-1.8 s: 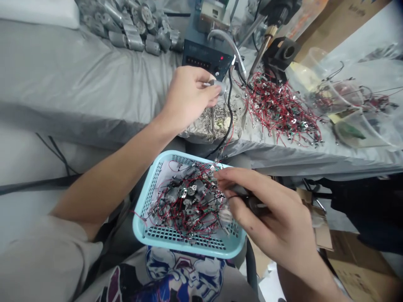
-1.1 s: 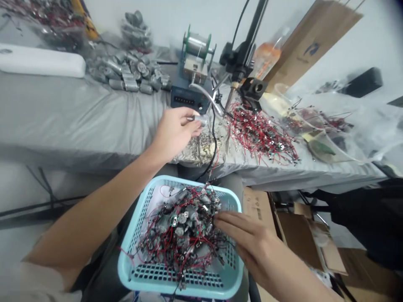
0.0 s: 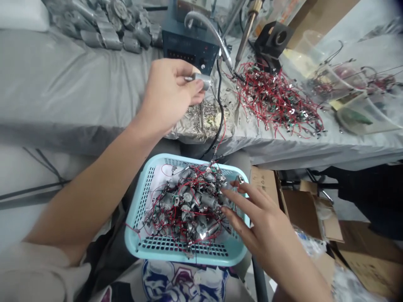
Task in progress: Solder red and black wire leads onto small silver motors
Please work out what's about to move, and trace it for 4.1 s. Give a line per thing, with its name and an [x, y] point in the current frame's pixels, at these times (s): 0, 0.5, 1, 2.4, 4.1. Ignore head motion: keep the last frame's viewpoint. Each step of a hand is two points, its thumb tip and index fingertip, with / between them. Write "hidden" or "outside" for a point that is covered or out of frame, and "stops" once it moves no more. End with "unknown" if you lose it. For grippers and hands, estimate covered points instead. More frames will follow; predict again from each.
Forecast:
right hand: [223, 205]/[217, 191] [240, 194]/[235, 185] [249, 197]/[248, 168] [160, 228]/[182, 196] [250, 110]/[247, 119]

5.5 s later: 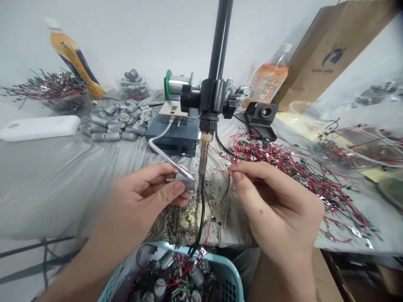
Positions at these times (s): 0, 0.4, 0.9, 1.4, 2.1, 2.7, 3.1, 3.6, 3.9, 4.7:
red wire lead: [227, 171] [226, 172] [227, 181] [222, 183] [218, 182] stops
right hand: [236, 176]/[228, 179] [234, 177]/[226, 179] [235, 185]/[230, 190] [230, 187]/[227, 191] [226, 187]/[220, 192] [225, 186]/[217, 189] [225, 185]/[219, 189] [225, 186]/[219, 191] stops

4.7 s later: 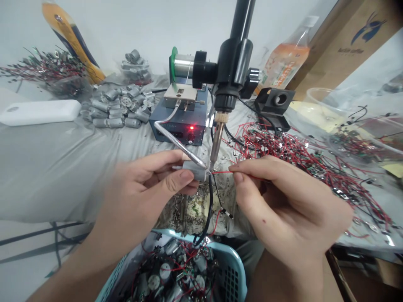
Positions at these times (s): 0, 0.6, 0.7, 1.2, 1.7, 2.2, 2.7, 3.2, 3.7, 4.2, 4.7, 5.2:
left hand: [197, 170]/[197, 164] [198, 169]/[197, 163] [198, 170]/[197, 164] [196, 169]/[198, 167] [198, 169]/[197, 166] [197, 168]/[197, 166] [198, 170]/[196, 166] [197, 165]/[198, 156] [200, 165]/[201, 160] [197, 166]/[199, 157] [197, 168]/[198, 156] [199, 168]/[206, 163]

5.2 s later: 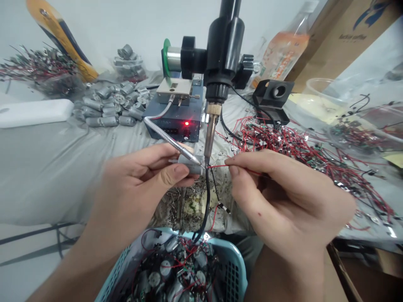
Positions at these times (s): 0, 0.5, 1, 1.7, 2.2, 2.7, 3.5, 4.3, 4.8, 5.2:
red wire lead: [225, 165] [224, 167] [224, 168] [223, 170] [222, 170] [214, 169] [211, 178] [216, 171] stops
black and red wire lead: [220, 205] [220, 206] [220, 206] [218, 210] [217, 212] [217, 205] [219, 204] [226, 199] stops
left hand: [194, 165]/[200, 159] [194, 165]/[200, 159] [194, 166]/[199, 156] [192, 165]/[192, 162] [190, 166]/[195, 170] [191, 176]/[199, 171] [193, 176]/[196, 160] [193, 172]/[195, 153] [196, 173]/[196, 154] [196, 174]/[194, 155]
right hand: [239, 168]/[227, 176] [235, 169]/[225, 176] [235, 172]/[224, 179] [232, 174]/[226, 183] [234, 170]/[224, 180] [222, 172]/[215, 178] [221, 171]/[216, 179] [225, 169]/[221, 173] [224, 170]/[219, 176] [225, 168]/[218, 175]

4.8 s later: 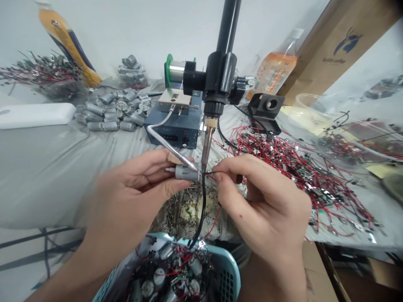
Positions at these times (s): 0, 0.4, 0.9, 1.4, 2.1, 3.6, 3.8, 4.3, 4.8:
left hand: [193, 179]/[194, 162] [193, 180]/[192, 161] [192, 181]/[187, 164] [190, 181]/[187, 167] [192, 183]/[193, 169] [191, 181]/[195, 168] [193, 182]/[193, 168] [192, 179]/[195, 164] [195, 176]/[192, 156]

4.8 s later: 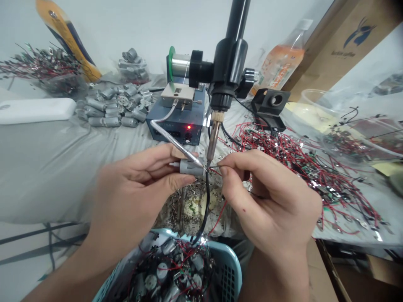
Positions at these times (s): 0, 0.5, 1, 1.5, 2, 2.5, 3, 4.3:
left hand: [199, 173]/[197, 152] [202, 172]/[199, 149] [201, 173]/[196, 149] [200, 172]/[200, 150] [200, 172]/[198, 151] [200, 173]/[201, 152] [202, 173]/[200, 154] [198, 174]/[186, 152]

